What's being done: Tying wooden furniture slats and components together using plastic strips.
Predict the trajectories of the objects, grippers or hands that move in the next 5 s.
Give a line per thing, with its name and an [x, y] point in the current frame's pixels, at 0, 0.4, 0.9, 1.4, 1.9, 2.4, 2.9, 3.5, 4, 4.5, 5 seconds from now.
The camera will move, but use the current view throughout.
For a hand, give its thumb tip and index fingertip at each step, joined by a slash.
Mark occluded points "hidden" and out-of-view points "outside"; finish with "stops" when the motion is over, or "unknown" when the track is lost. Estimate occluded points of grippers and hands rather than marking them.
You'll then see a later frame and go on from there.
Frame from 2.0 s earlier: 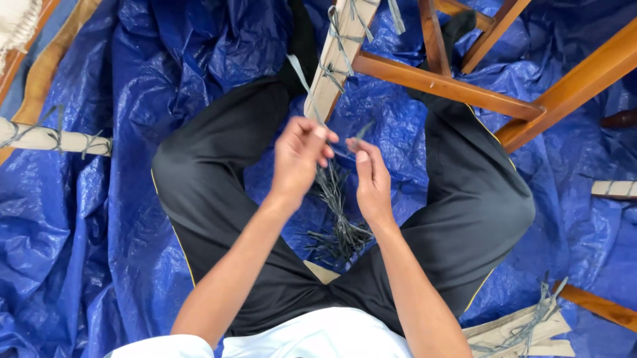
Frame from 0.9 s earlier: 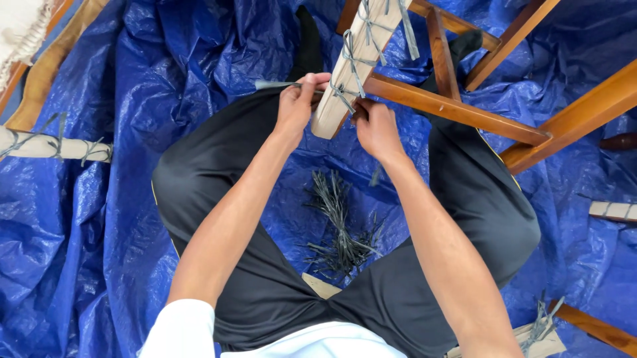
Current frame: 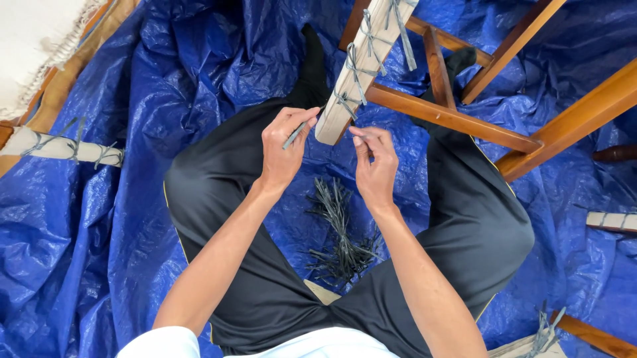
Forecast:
grey plastic tie strip: [333, 115] [328, 127] [333, 124] [336, 122] [332, 126] [334, 124] [334, 122] [323, 117] [331, 115] stops
left hand: [315, 122]/[316, 109] [327, 146]/[328, 135] [337, 125]/[339, 116] [332, 117]/[324, 122] [316, 119]/[319, 121] [307, 98]/[307, 101] [310, 100]/[311, 103] [310, 119]/[311, 119] [327, 117]/[326, 113] stops
right hand: [356, 137]/[352, 133] [343, 130]/[342, 120] [337, 131]/[332, 124] [340, 130]/[341, 123] [343, 133]/[342, 136] [354, 140]/[349, 145] [340, 130]/[338, 123] [333, 122]/[333, 118] [331, 122]/[328, 114] [327, 116]/[330, 118] [332, 121]/[332, 110]

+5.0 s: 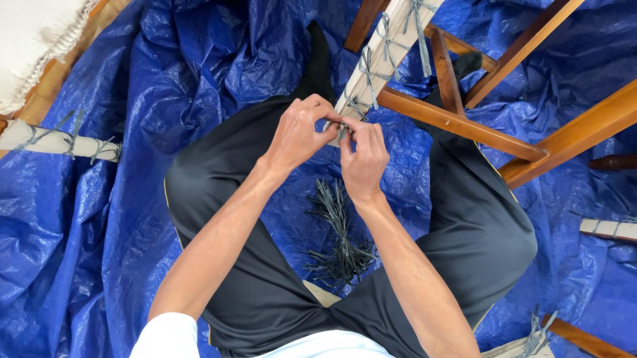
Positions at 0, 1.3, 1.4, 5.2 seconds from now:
grey plastic tie strip: [340, 126] [341, 122] [341, 122] [350, 162]
right hand: [344, 131]/[346, 120] [346, 127]/[352, 131] [347, 128]/[353, 134] [378, 222]/[387, 210]

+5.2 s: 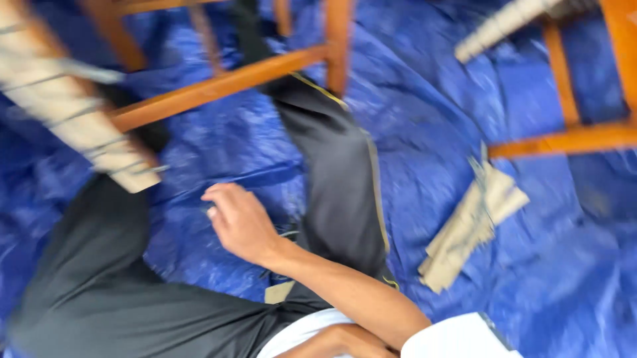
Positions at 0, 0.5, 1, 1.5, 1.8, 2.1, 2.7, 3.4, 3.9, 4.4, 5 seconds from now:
bundle of cardboard strips with ties: [470, 221] [471, 220] [461, 218] [429, 202] [419, 179] [411, 180] [395, 188] [396, 186] [418, 173] [422, 178] [416, 186]
ragged corrugated cardboard strip: [506, 209] [506, 205] [495, 200] [464, 175] [452, 159] [454, 168] [464, 157] [424, 170] hidden hidden hidden
right hand: [217, 210]/[213, 195] [475, 201]/[493, 209] [458, 208]/[475, 213] [426, 199]/[434, 187] [411, 203]/[419, 183] [414, 216]/[412, 203] [462, 167]/[457, 172] [409, 203]/[387, 192] [408, 189]/[406, 175] [422, 200]/[428, 174] [424, 193]/[433, 176]

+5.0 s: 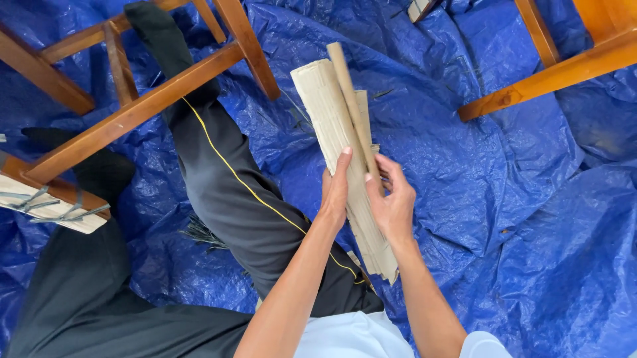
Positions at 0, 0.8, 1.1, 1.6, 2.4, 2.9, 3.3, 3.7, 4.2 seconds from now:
bundle of cardboard strips with ties: [348, 169] [336, 186] [334, 198] [351, 183] [280, 168] stops
long tan folded cardboard strip: [354, 114] [362, 158] [350, 165] [375, 151] [379, 170] [261, 261] outside [47, 264] [87, 146]
left hand: [345, 148]/[352, 151] [345, 164]/[314, 170] [347, 170]/[319, 178] [360, 187]/[333, 170] [369, 227]/[366, 206] outside outside outside [11, 218]/outside
right hand: [369, 174]/[376, 154] [356, 210]/[367, 185] [343, 222]/[356, 191] [362, 193]/[369, 180] [369, 205]/[367, 192] [258, 306]/[248, 273] outside [131, 146]/[119, 100] [191, 74]/[187, 54]

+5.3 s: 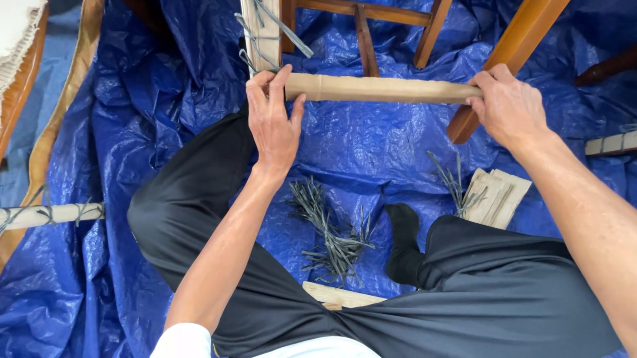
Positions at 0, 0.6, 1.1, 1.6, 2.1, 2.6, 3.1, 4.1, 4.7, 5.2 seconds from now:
long tan folded cardboard strip: [380, 89] [383, 91] [394, 91] [392, 89] [381, 86] [379, 88] [379, 89] [385, 89] stops
bundle of grey plastic strips: [326, 229] [326, 229] [326, 229] [326, 229] [326, 229] [326, 229] [321, 225] [349, 190] [350, 185] [345, 181]
left hand: [302, 97]/[289, 67] [336, 102]/[341, 74] [346, 97]/[347, 76] [345, 94]/[349, 72] [349, 121]/[352, 89] [306, 209]/[299, 196] [314, 213]/[291, 217] [350, 194]/[355, 187] [356, 191]/[358, 186] [348, 188]/[354, 190]
right hand: [468, 101]/[472, 87] [469, 97]/[472, 84] [466, 102]/[475, 87] [464, 108]/[474, 76] [464, 105]/[473, 77] [460, 101]/[470, 78] [460, 102]/[470, 77] [377, 168]/[385, 172] [378, 145]/[383, 156] [377, 137]/[378, 145]

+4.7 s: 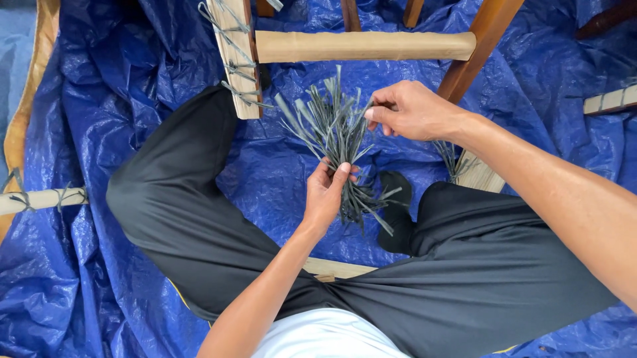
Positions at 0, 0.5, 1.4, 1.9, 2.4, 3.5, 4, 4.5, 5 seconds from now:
bundle of grey plastic strips: [340, 159] [335, 155] [339, 158] [340, 162] [331, 174] [309, 220] stops
grey plastic tie strip: hidden hidden [355, 109] [361, 100] [365, 90] [366, 88] [356, 78] [323, 113] [337, 101]
left hand: [347, 165]/[350, 160] [339, 162]/[346, 164] [344, 167]/[351, 162] [344, 171]/[351, 168] [333, 185]/[337, 182] [367, 100]/[367, 96] [347, 36]/[347, 15] [352, 65]/[350, 45] [346, 67]/[343, 49]
right hand: [367, 115]/[373, 127] [365, 106]/[368, 115] [359, 97]/[358, 102] [364, 78]/[365, 85] [378, 47]/[383, 59] [368, 53]/[375, 61] [354, 77]/[344, 94] [325, 113]/[317, 116] [356, 67]/[340, 72]

